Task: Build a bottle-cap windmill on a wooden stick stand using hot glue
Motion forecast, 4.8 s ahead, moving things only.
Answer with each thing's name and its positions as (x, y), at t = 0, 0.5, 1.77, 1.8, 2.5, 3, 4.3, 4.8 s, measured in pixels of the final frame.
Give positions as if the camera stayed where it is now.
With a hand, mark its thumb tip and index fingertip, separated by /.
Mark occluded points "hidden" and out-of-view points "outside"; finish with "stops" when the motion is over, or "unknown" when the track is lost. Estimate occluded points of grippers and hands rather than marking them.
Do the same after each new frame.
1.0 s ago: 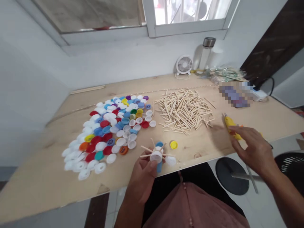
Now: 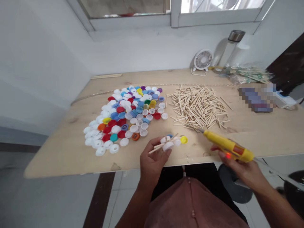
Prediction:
bottle-cap windmill wheel with stick spokes: (166, 143) (162, 143) (162, 143) (162, 143) (158, 144) (155, 144) (156, 147) (165, 148)
yellow hot glue gun: (233, 142) (202, 155) (201, 152) (202, 151) (241, 149) (254, 136) (249, 132) (249, 132)
left hand: (172, 149)/(164, 141) (166, 148)/(159, 140) (167, 147)/(158, 139) (167, 147)/(158, 139) (162, 147)/(154, 140) (161, 149)/(155, 138) (159, 151)/(155, 143) (168, 152)/(163, 143)

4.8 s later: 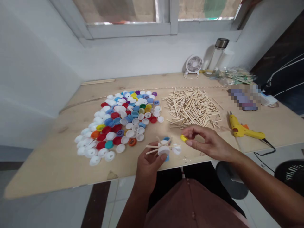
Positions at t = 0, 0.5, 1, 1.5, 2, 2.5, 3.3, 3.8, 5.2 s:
bottle-cap windmill wheel with stick spokes: (163, 149) (166, 149) (169, 147) (172, 147) (173, 147) (171, 147) (166, 143) (170, 142) (171, 150)
yellow bottle cap: (184, 137) (180, 143) (184, 145) (186, 145) (187, 145) (186, 146) (179, 137) (182, 137) (181, 154)
left hand: (166, 153)/(161, 145) (169, 153)/(164, 144) (171, 151)/(169, 146) (174, 150)/(173, 146) (175, 150)/(176, 148) (174, 149)/(174, 145) (168, 145)/(170, 143) (173, 145)/(175, 143) (171, 152)/(167, 147)
right hand: (186, 142)/(182, 136) (183, 146)/(180, 144) (185, 152)/(181, 147) (186, 152)/(182, 148) (187, 151)/(186, 149) (186, 152)/(183, 149) (190, 153)/(187, 145) (184, 148)/(182, 147) (188, 141)/(184, 133)

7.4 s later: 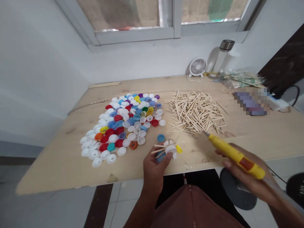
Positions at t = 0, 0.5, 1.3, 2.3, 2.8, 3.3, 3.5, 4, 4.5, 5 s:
bottle-cap windmill wheel with stick spokes: (170, 149) (169, 150) (169, 149) (167, 147) (159, 152) (150, 153) (147, 153) (142, 154) (143, 155) (158, 156)
yellow hot glue gun: (231, 144) (209, 165) (209, 162) (216, 163) (247, 143) (242, 136) (241, 137) (241, 140) stops
yellow bottle cap: (179, 149) (176, 147) (176, 145) (176, 146) (169, 150) (160, 150) (157, 150) (152, 151) (153, 154) (167, 158)
blue bottle cap: (161, 138) (161, 138) (161, 138) (161, 138) (161, 138) (161, 138) (161, 138) (161, 138) (170, 134) (169, 145)
left hand: (173, 152)/(167, 145) (174, 154)/(166, 147) (174, 154)/(166, 146) (171, 152)/(163, 143) (160, 155)/(153, 147) (152, 156)/(145, 148) (148, 155)/(143, 149) (142, 156)/(139, 153) (145, 158)/(142, 154) (160, 159)/(158, 152)

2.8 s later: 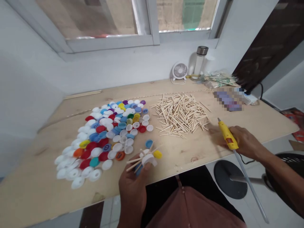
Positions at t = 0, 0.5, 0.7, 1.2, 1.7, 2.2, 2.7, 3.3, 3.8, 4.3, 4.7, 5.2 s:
bottle-cap windmill wheel with stick spokes: (147, 158) (137, 161) (134, 162) (129, 163) (129, 165) (145, 163) (149, 159) (155, 158) (157, 159) (161, 154) (150, 163) (125, 175)
yellow hot glue gun: (228, 136) (224, 130) (224, 131) (222, 134) stops
yellow bottle cap: (158, 155) (147, 156) (145, 156) (139, 159) (140, 162) (155, 163) (159, 164) (166, 165) (164, 167) (160, 168) (150, 178) (127, 190)
blue bottle cap: (149, 144) (149, 144) (149, 144) (149, 144) (157, 138) (155, 149) (161, 151) (166, 152) (169, 153) (166, 161) (163, 168) (139, 175)
left hand: (148, 161)/(141, 155) (139, 163)/(132, 157) (135, 164)/(130, 158) (129, 166)/(125, 163) (131, 167)/(128, 164) (147, 165)/(145, 159) (149, 162)/(147, 158) (154, 160)/(155, 158) (158, 163)/(155, 156) (158, 167)/(154, 147) (150, 168)/(152, 161) (124, 177)/(127, 173)
right hand: (224, 142)/(228, 138) (229, 134)/(227, 129) (229, 136)/(228, 130) (158, 148)/(154, 144) (155, 142)/(152, 136) (156, 153)/(158, 151) (162, 158)/(157, 155) (166, 156)/(163, 156) (171, 159)/(165, 142) (161, 156)/(161, 151) (154, 160)/(152, 154) (144, 132)/(146, 133)

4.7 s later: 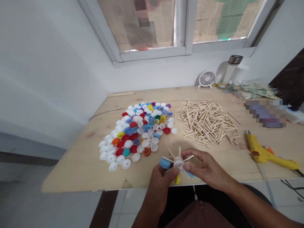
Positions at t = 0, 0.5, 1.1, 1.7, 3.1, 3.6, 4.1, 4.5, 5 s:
bottle-cap windmill wheel with stick spokes: (179, 165) (155, 170) (152, 169) (152, 155) (177, 158) (178, 159) (179, 159) (178, 158) (170, 160)
yellow hot glue gun: (259, 151) (259, 151) (259, 151) (259, 151) (245, 168) (223, 171) (221, 171) (221, 169) (254, 158)
yellow bottle cap: (178, 179) (156, 184) (154, 181) (156, 166) hidden hidden hidden hidden (174, 171)
blue bottle cap: (190, 173) (166, 173) (163, 172) (163, 156) (186, 157) (186, 156) (187, 155) (185, 154) (181, 160)
red bottle cap: (167, 130) (166, 130) (167, 133) (168, 136) stops
left hand: (179, 169)/(178, 163) (156, 171)/(155, 169) (150, 171)/(152, 167) (151, 154)/(150, 151) (180, 163)/(174, 156) (180, 164)/(174, 156) (183, 164)/(176, 156) (181, 163)/(174, 155) (171, 162)/(167, 158)
right hand: (184, 162)/(180, 156) (170, 134)/(171, 135) (157, 136)/(158, 135) (193, 140)/(191, 139) (237, 175)/(230, 167) (215, 178)/(212, 174) (216, 178)/(213, 176) (215, 176)/(217, 180) (253, 164)/(248, 155)

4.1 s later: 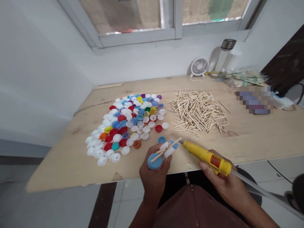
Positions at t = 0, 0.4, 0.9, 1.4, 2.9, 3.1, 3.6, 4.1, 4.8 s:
bottle-cap windmill wheel with stick spokes: (167, 149) (166, 149) (158, 152) (150, 153) (140, 154) (144, 152) (154, 153) (158, 152) (161, 149)
yellow hot glue gun: (208, 158) (207, 157) (240, 144) (247, 137) (244, 144) stops
yellow bottle cap: hidden hidden (162, 161) (156, 161) (143, 165) (146, 163) (155, 165) (157, 164) (160, 163)
blue bottle cap: (174, 146) (173, 145) (169, 151) (162, 152) (151, 155) (154, 152) (165, 155) (168, 157) (171, 156)
white bottle cap: (165, 125) (165, 125) (165, 125) (165, 125) (164, 125) (169, 125) (169, 145) (172, 148) (176, 147)
left hand: (170, 154)/(164, 147) (169, 154)/(162, 146) (158, 154)/(156, 149) (151, 153)/(149, 151) (140, 155)/(140, 151) (142, 153)/(143, 149) (152, 155)/(152, 150) (158, 152)/(159, 151) (162, 149)/(162, 149)
right hand: (203, 165)/(200, 164) (202, 163)/(204, 167) (238, 150)/(235, 142) (255, 143)/(246, 135) (164, 127)/(163, 123) (168, 128)/(167, 125) (169, 148)/(169, 147) (174, 157)/(171, 151) (178, 151)/(174, 150)

